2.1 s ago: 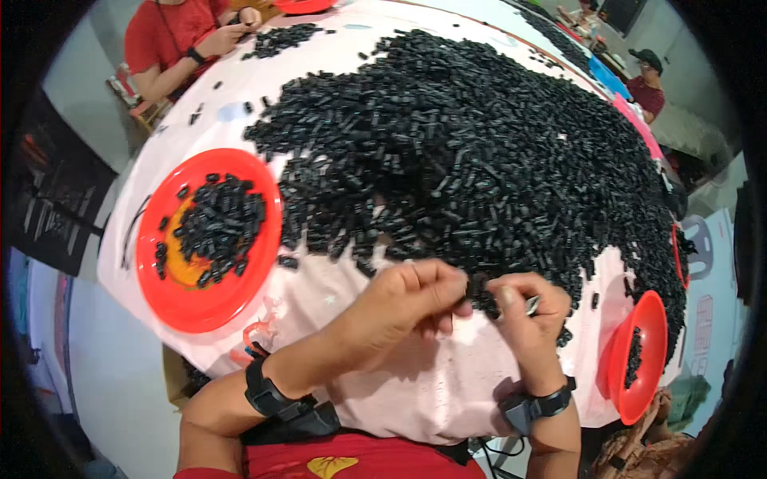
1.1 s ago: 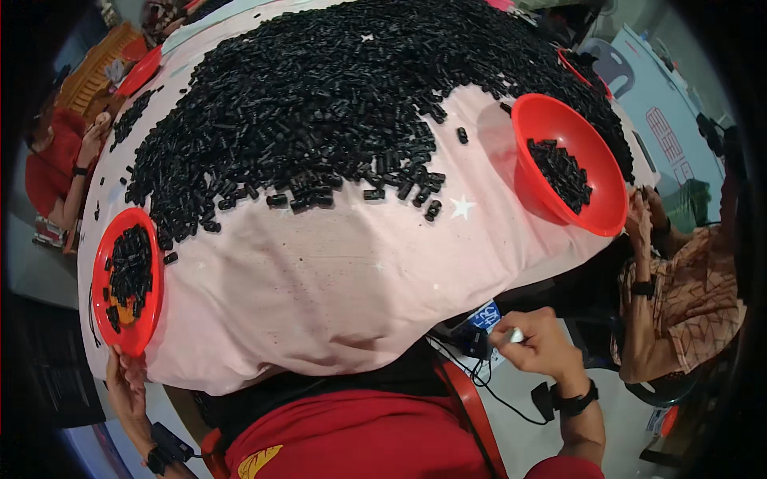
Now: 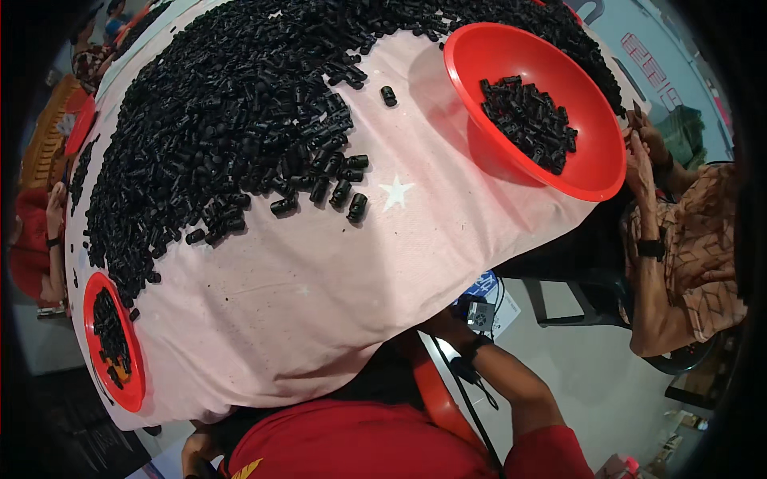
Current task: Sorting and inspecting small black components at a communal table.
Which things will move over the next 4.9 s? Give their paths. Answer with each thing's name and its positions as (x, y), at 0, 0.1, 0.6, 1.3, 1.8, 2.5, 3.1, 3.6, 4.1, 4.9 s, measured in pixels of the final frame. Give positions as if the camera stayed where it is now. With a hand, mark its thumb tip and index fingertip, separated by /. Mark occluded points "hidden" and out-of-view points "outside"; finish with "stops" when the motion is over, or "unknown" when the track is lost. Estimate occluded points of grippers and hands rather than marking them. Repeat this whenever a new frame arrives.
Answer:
small metal trimming knife: hidden hidden hidden hidden hidden hidden hidden hidden (442, 247) (232, 239)
left hand: (220, 410)/(225, 409) (219, 414)/(223, 413) (222, 419)/(226, 417) (241, 422)/(245, 419) (244, 423)/(249, 419) (231, 387)/(238, 386) (225, 401)/(232, 398) (224, 441)/(236, 443) (160, 409)/(173, 394) (172, 293)/(186, 267)
right hand: (424, 302)/(425, 287) (457, 281)/(457, 266) (627, 137)/(622, 120) (587, 226)/(583, 202) (545, 270)/(542, 251) (452, 224)/(449, 215) (457, 280)/(455, 273) (457, 319)/(460, 309) (411, 257)/(426, 247) (198, 255)/(214, 247)

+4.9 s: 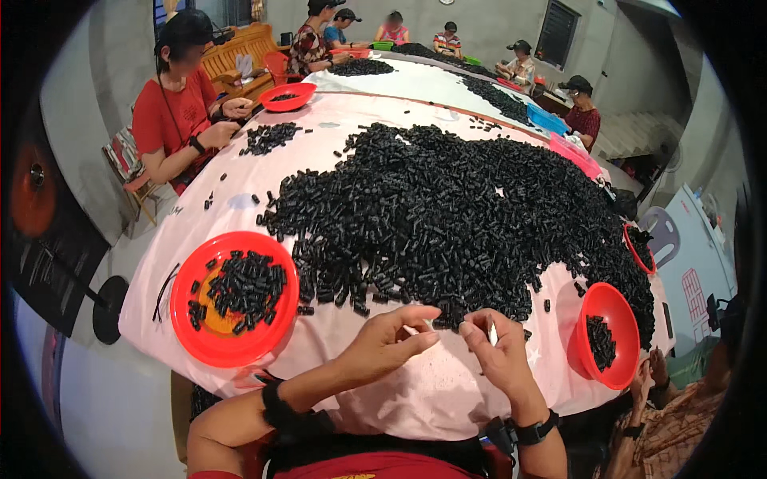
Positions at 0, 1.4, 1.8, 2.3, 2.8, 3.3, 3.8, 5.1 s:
small metal trimming knife: (493, 334) (469, 320) (467, 321) (468, 322) (465, 324) (464, 325) (465, 325) (485, 331)
left hand: (434, 335)/(440, 326) (438, 317)/(463, 300) (434, 318)/(460, 303) (438, 320)/(462, 307) (442, 322)/(464, 312) (443, 323)/(464, 313) (443, 319)/(463, 310) (440, 310)/(454, 301)
right hand: (465, 328)/(464, 328) (427, 344)/(460, 324) (425, 344)/(461, 322) (426, 347)/(466, 322) (425, 347)/(467, 324) (426, 347)/(469, 329) (425, 348)/(467, 326) (449, 320)/(461, 311)

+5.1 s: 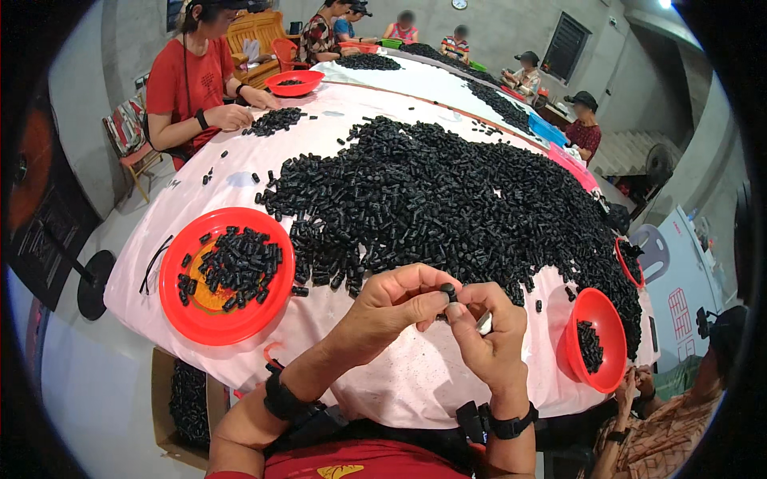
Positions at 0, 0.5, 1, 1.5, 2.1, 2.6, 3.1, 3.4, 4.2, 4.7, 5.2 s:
small metal trimming knife: (484, 322) (471, 312) (470, 312) (468, 311) (465, 310) (464, 314) (473, 318) (484, 323) (466, 309) stops
small black plastic component: (447, 295) (449, 309) stops
left hand: (442, 297)/(456, 289) (442, 304)/(462, 300) (447, 301)/(467, 301) (446, 303)/(466, 303) (445, 304)/(462, 304) (445, 306)/(461, 308) (439, 302)/(456, 297) (436, 295)/(450, 288) (442, 299)/(461, 298) stops
right hand: (448, 310)/(460, 301) (427, 334)/(464, 310) (426, 335)/(470, 312) (425, 336)/(471, 314) (424, 332)/(473, 320) (424, 336)/(468, 320) (426, 338)/(456, 318) (444, 314)/(451, 297) (426, 334)/(463, 310) (423, 336)/(465, 313) (423, 335)/(467, 320)

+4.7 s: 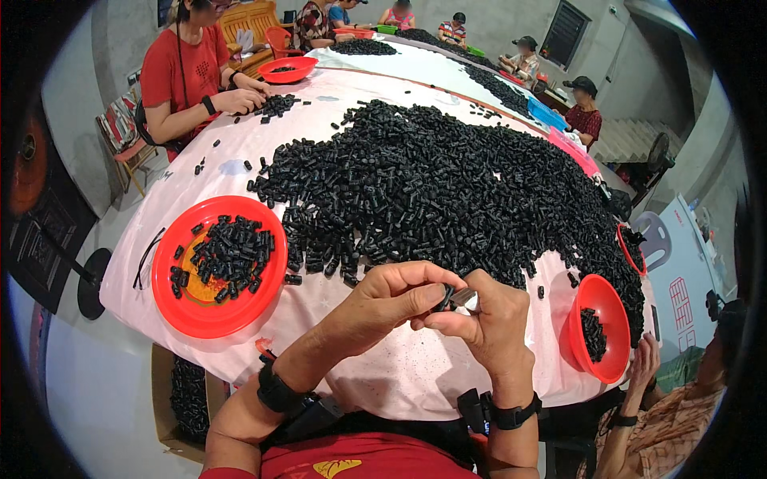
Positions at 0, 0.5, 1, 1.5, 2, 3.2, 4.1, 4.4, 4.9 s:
small metal trimming knife: (465, 299) (464, 302) (464, 302) (463, 301) (464, 295) (489, 302) (456, 298) (455, 303) (450, 303)
small black plastic component: (443, 297) (447, 298) (448, 298) (447, 298) (441, 293) (455, 285) (430, 293) stops
left hand: (441, 286)/(460, 286) (445, 291)/(461, 287) (443, 292)/(460, 289) (447, 290)/(463, 286) (436, 285)/(453, 271) (444, 282)/(453, 271) (425, 282)/(443, 276) (427, 288)/(446, 281) (427, 292)/(443, 284)
right hand: (422, 325)/(467, 300) (422, 324)/(468, 307) (419, 326)/(465, 305) (419, 326)/(464, 306) (426, 312)/(455, 295) (447, 291)/(459, 275) (425, 306)/(439, 302) (410, 328)/(447, 305) (407, 321)/(450, 306)

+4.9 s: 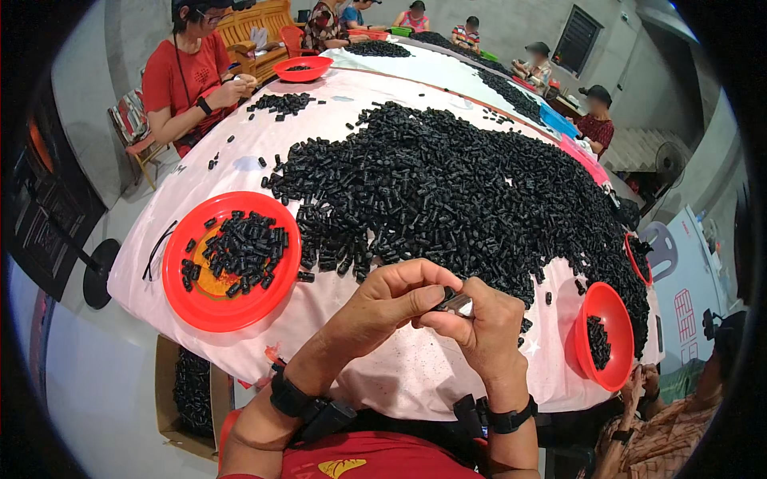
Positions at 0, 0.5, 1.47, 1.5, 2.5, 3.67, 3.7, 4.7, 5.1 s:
right hand: (418, 321)/(461, 308) (418, 319)/(463, 309) (413, 319)/(454, 306) (414, 320)/(453, 305) (434, 310)/(460, 293) (422, 320)/(462, 304) (423, 320)/(462, 304) (420, 320)/(461, 305) (416, 321)/(452, 305)

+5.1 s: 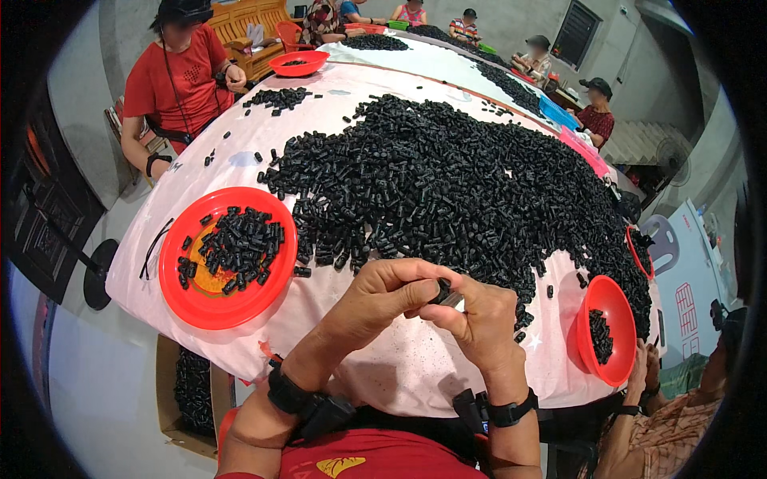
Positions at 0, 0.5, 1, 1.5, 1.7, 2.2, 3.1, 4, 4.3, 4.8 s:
small metal trimming knife: (453, 301) (487, 299) (492, 295) (493, 294) (484, 300) (462, 291) (458, 293) (454, 295) (486, 302) (491, 291)
left hand: (436, 286)/(452, 277) (436, 285)/(450, 266) (436, 285)/(453, 269) (439, 284)/(450, 266) (428, 273)/(446, 271) (441, 273)/(457, 274) (438, 278)/(453, 276) stops
right hand: (414, 316)/(452, 299) (437, 290)/(448, 274) (452, 283)/(448, 278) (460, 276)/(458, 276) (450, 289)/(454, 287) (420, 308)/(460, 291) (419, 311)/(463, 299) (415, 312)/(461, 301) (440, 288)/(457, 272) (450, 278)/(451, 270)

